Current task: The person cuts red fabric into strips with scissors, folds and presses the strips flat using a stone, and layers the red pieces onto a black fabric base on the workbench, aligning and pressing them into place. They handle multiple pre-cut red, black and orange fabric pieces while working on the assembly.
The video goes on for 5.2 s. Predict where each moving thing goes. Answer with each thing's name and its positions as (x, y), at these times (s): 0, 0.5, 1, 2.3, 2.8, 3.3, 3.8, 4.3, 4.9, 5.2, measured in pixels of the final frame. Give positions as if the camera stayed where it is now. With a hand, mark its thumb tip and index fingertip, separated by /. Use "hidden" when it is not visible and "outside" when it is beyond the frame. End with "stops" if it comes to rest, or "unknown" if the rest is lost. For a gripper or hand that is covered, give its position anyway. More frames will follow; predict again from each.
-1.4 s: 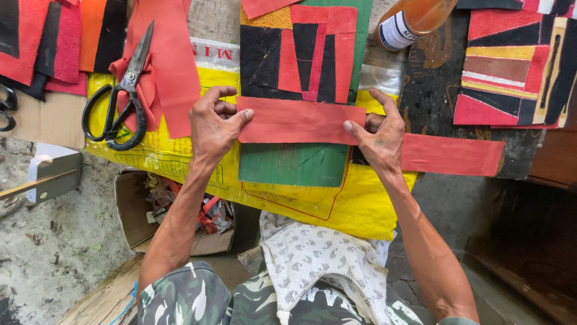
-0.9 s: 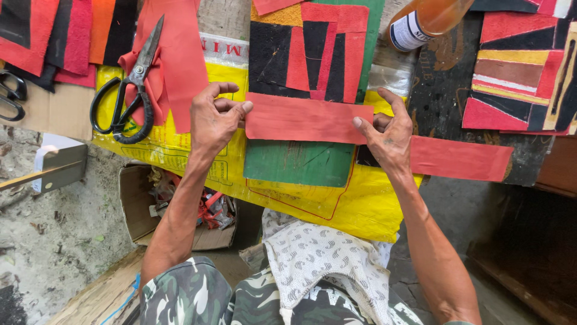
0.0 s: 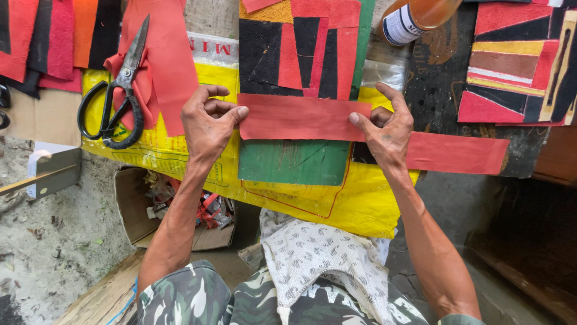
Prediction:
left hand: (245, 108)/(228, 93) (245, 107)/(228, 91) (244, 110)/(227, 91) (246, 110)/(227, 90) (245, 109)/(228, 87) (243, 108)/(226, 88) (246, 107)/(226, 96) (293, 135)/(291, 109) (275, 135)/(265, 108) (253, 124)/(245, 97)
right hand: (351, 115)/(380, 85) (350, 117)/(379, 84) (351, 118)/(379, 82) (354, 116)/(380, 77) (353, 115)/(381, 77) (354, 116)/(382, 77) (354, 114)/(384, 75) (337, 124)/(335, 105) (344, 130)/(334, 100) (365, 120)/(372, 86)

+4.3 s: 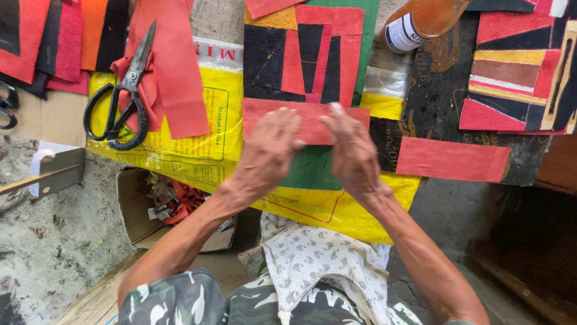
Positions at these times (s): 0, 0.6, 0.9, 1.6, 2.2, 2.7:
red fabric strip: (308, 123) (304, 122) (307, 123) (305, 122) (298, 111) (298, 109)
left hand: (295, 141)/(294, 115) (278, 140)/(268, 113) (256, 129)/(249, 102) (244, 131)/(243, 128) (239, 106)/(239, 96) (337, 164)/(347, 137)
right hand: (340, 130)/(337, 111) (346, 136)/(337, 106) (368, 127)/(375, 93) (367, 121)/(399, 85) (334, 122)/(338, 79) (342, 107)/(336, 73)

